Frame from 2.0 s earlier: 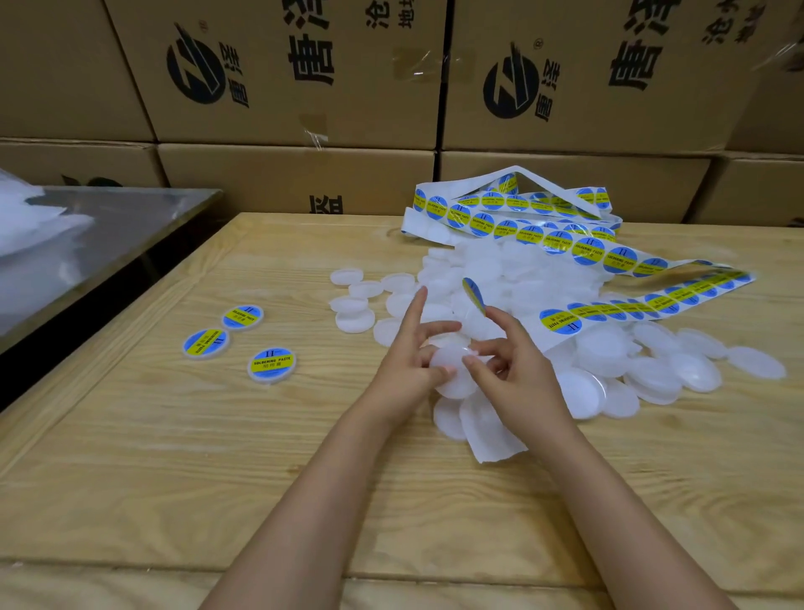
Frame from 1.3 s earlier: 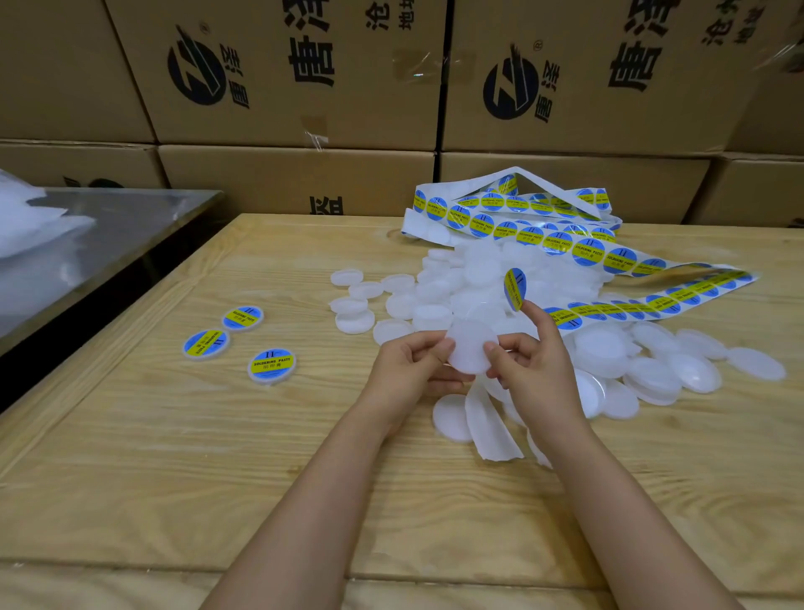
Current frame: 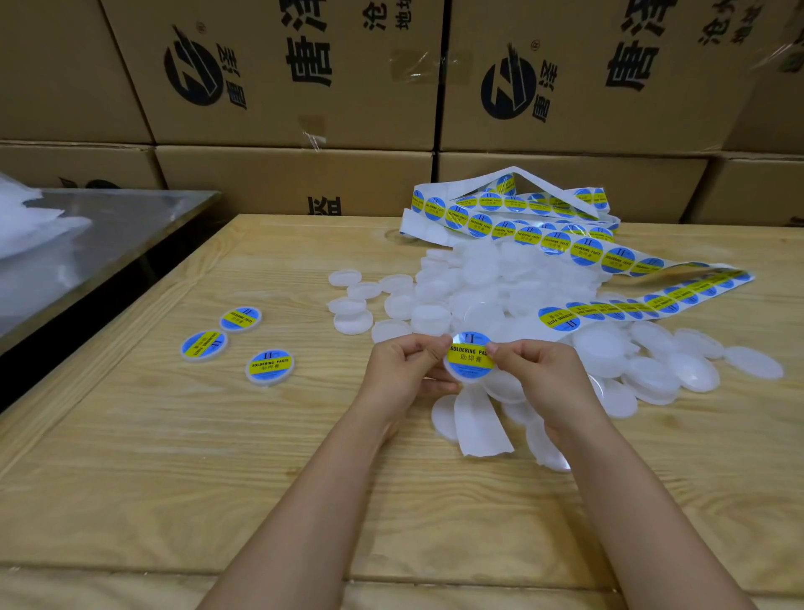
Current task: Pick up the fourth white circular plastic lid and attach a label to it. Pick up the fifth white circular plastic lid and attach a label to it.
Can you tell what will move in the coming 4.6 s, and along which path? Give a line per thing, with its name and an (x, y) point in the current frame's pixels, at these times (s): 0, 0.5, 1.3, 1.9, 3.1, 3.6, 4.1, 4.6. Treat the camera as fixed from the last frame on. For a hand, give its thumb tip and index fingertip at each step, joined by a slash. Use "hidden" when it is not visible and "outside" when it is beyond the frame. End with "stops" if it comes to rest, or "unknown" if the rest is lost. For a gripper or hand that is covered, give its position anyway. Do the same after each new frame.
white circular plastic lid: (469, 357) (469, 356) (478, 357) (466, 343) (378, 309) (262, 334) (265, 344) (265, 344)
round blue and yellow label: (470, 356) (469, 355) (478, 356) (466, 343) (378, 309) (262, 334) (265, 344) (265, 344)
round blue and yellow label: (559, 318) (559, 318) (559, 318) (559, 318) (559, 318) (559, 318) (529, 320) (500, 322)
left hand: (450, 338)/(457, 351) (452, 340)/(458, 350) (458, 345)/(466, 353) (439, 331)/(453, 345) (361, 322)/(352, 291) (252, 350)/(224, 334) (378, 326)/(388, 303) (443, 330)/(466, 308)
right hand: (486, 343)/(483, 359) (484, 342)/(486, 355) (495, 327)/(505, 350) (448, 342)/(487, 331) (500, 328)/(515, 305) (506, 334)/(503, 346) (502, 356)/(525, 289) (499, 329)/(480, 369)

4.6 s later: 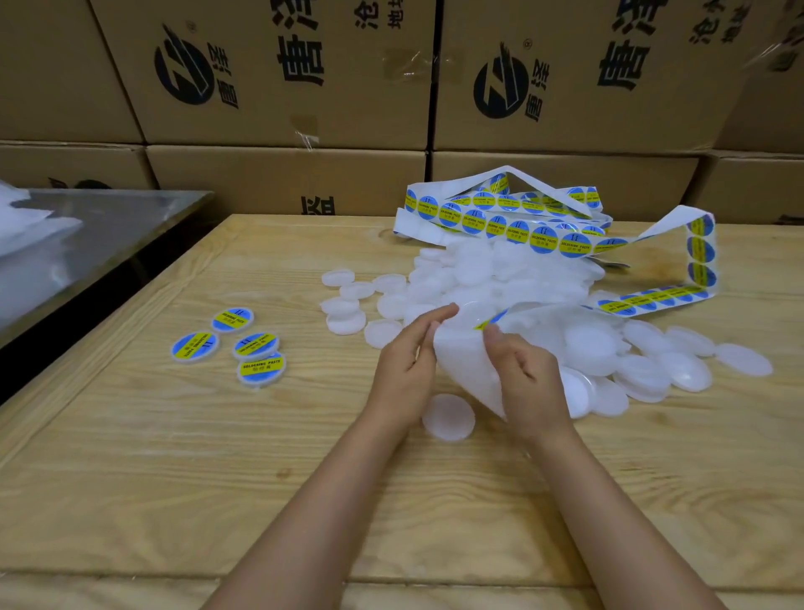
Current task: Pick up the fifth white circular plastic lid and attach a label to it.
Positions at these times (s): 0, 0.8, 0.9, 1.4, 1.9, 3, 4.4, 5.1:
white circular plastic lid: (448, 418) (448, 418) (448, 418) (448, 418) (448, 418) (436, 413) (445, 343) (452, 346)
round blue and yellow label: (491, 321) (458, 325) (455, 326) (439, 328) (445, 326) (452, 320) (457, 337) (457, 342)
left hand: (435, 330)/(457, 308) (462, 360)/(465, 354) (457, 358)/(461, 356) (423, 329)/(429, 333) (424, 328)/(430, 335) (445, 434)/(451, 381) (429, 339)/(439, 324) (436, 335)/(445, 323)
right hand: (490, 328)/(471, 368) (467, 367)/(456, 311) (467, 368)/(453, 314) (502, 353)/(499, 303) (472, 349)/(459, 340) (465, 337)/(469, 337) (471, 331)/(472, 347) (470, 335)/(472, 352)

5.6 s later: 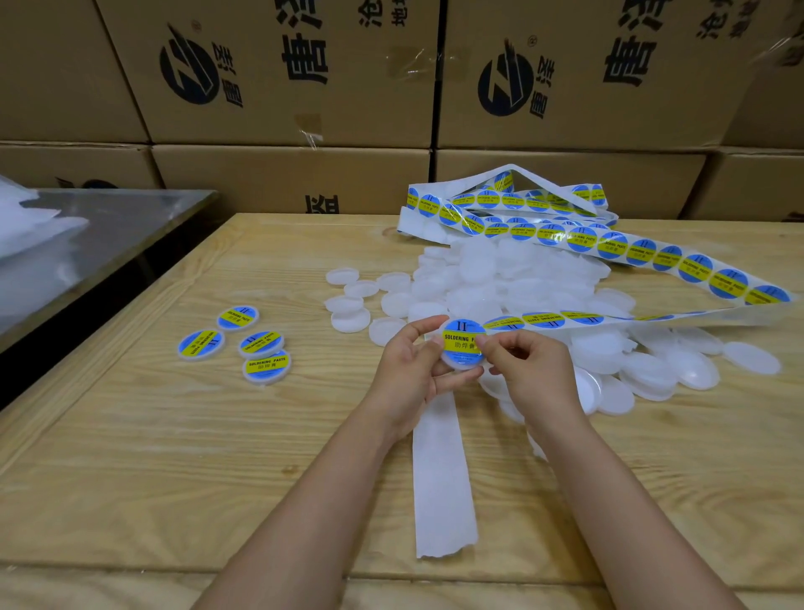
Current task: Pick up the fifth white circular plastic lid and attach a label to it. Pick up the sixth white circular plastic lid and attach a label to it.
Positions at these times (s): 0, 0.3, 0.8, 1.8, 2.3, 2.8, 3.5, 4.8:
white circular plastic lid: (461, 345) (465, 344) (482, 352) (472, 348) (378, 301) (246, 333) (247, 342) (247, 342)
round blue and yellow label: (462, 342) (465, 341) (482, 351) (472, 347) (378, 301) (246, 333) (247, 341) (247, 341)
round blue and yellow label: (504, 323) (504, 323) (504, 323) (504, 323) (504, 323) (504, 323) (493, 345) (458, 326)
left hand: (443, 334)/(450, 322) (443, 337)/(450, 321) (467, 345)/(475, 328) (472, 344)/(476, 319) (365, 304)/(360, 266) (229, 342)/(222, 324) (458, 328)/(481, 304) (442, 324)/(439, 326)
right hand: (476, 335)/(480, 354) (478, 335)/(494, 356) (493, 317)/(503, 341) (492, 323)/(490, 343) (511, 318)/(504, 321) (509, 325)/(514, 305) (518, 342)/(518, 307) (479, 332)/(475, 327)

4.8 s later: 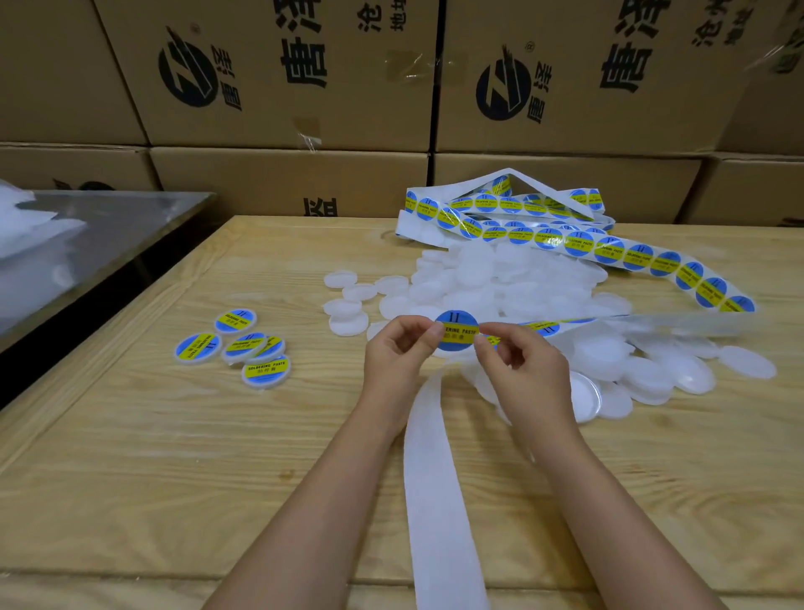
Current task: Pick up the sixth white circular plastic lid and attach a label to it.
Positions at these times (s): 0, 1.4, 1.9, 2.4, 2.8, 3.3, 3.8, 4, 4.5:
white circular plastic lid: hidden (452, 323) (465, 328) (470, 331) (472, 332) (472, 334) (481, 338) (500, 346) (478, 335)
round blue and yellow label: (456, 331) (490, 316) (474, 330) (475, 333) (474, 332) (474, 333) (482, 337) (501, 346) (479, 334)
left hand: (440, 328)/(438, 330) (432, 326)/(448, 316) (445, 338)/(455, 329) (451, 333)/(459, 331) (451, 331)/(457, 329) (454, 339)/(457, 333) (462, 340)/(472, 334) (475, 353)/(481, 346) (460, 344)/(465, 339)
right hand: (477, 336)/(473, 332) (504, 322)/(499, 323) (491, 333)/(487, 340) (489, 334)/(492, 345) (491, 332)/(489, 342) (489, 337)/(492, 343) (505, 326)/(501, 328) (513, 317)/(522, 338) (458, 336)/(491, 327)

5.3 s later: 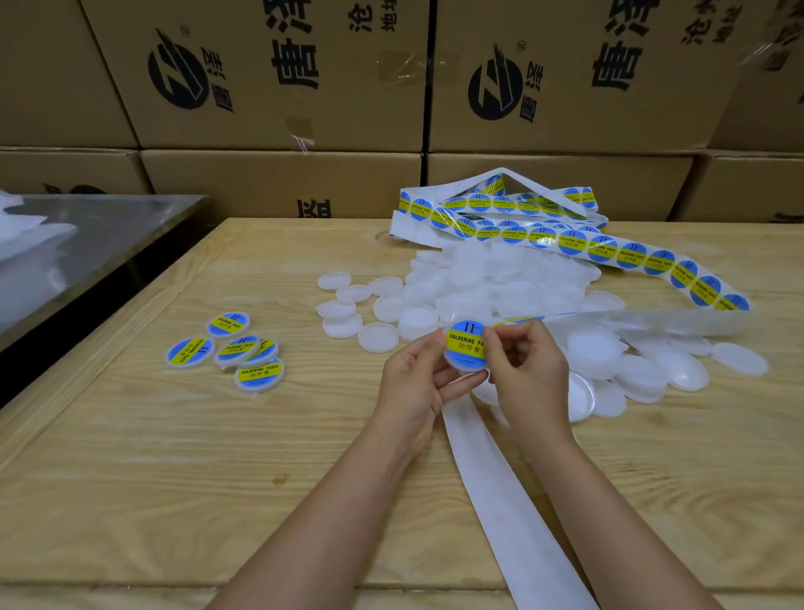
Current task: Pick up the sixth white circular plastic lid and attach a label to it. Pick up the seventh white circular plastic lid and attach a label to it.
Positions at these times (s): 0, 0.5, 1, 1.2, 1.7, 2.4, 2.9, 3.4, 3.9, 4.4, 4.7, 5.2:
white circular plastic lid: (467, 346) (396, 323) (277, 330) (281, 332) (293, 338) stops
round blue and yellow label: (467, 346) (398, 322) hidden hidden hidden hidden hidden hidden hidden hidden hidden hidden
white circular plastic lid: (491, 386) (491, 386) (491, 386) (491, 386) (491, 386) (491, 386) (491, 386) (491, 386) (491, 386) (491, 386) (497, 388) (440, 328)
round blue and yellow label: (523, 321) (523, 321) (523, 321) (485, 339) (468, 348) (459, 364) (462, 366) (460, 366) (432, 319) (477, 316) (502, 308) (513, 294)
left hand: (447, 334)/(467, 332) (379, 313)/(392, 314) (286, 344)/(285, 331) (332, 339)/(332, 311) (455, 349)/(468, 316) (450, 353)/(451, 337) (457, 362)/(459, 341) (463, 359)/(448, 355) (417, 322)/(415, 322) (452, 339)/(431, 294) (478, 413)/(482, 403) (415, 327)/(419, 329)
right hand: (485, 328)/(492, 335) (475, 335)/(481, 306) (517, 328)/(515, 318) (515, 332)/(513, 327) (489, 347)/(493, 311) (476, 353)/(468, 323) (479, 345)/(472, 322) (479, 344)/(473, 324) (489, 347)/(484, 335) (492, 327)/(494, 331) (517, 316)/(519, 324) (522, 311)/(520, 309)

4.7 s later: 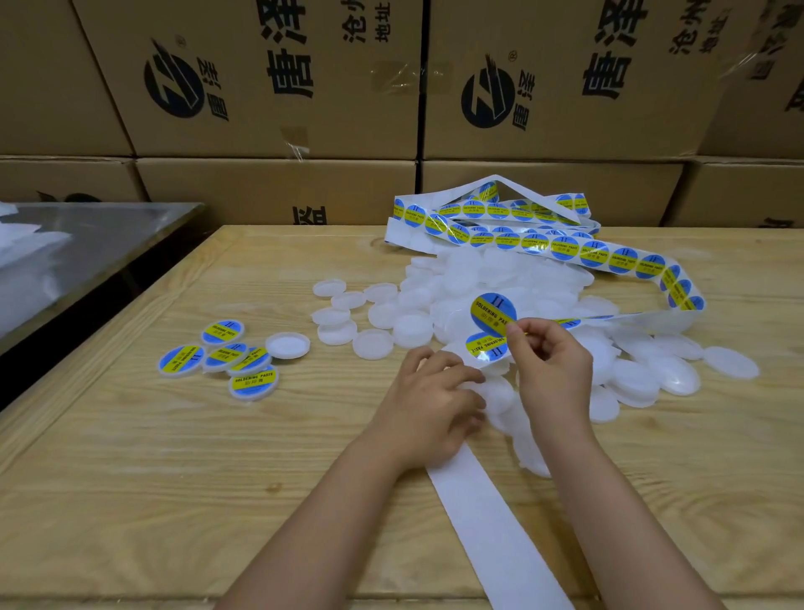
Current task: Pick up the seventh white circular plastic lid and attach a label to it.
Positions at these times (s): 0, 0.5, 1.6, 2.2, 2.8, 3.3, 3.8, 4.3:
white circular plastic lid: (490, 394) (433, 335) (443, 347) (453, 357) (453, 357) (452, 354) (464, 359) (450, 350)
round blue and yellow label: (494, 314) (504, 300) (461, 338) (455, 357) (454, 356) (453, 353) (464, 358) (450, 349)
left hand: (472, 419)/(476, 409) (409, 334)/(413, 336) (421, 343)/(433, 322) (433, 347)/(441, 330) (433, 348)/(441, 331) (433, 347)/(437, 329) (443, 353)/(451, 332) (430, 344)/(439, 328)
right hand: (510, 322)/(511, 330) (514, 317)/(513, 316) (478, 338)/(470, 346) (472, 352)/(469, 359) (467, 352)/(467, 361) (466, 346)/(479, 330) (477, 329)/(485, 348) (425, 349)/(466, 332)

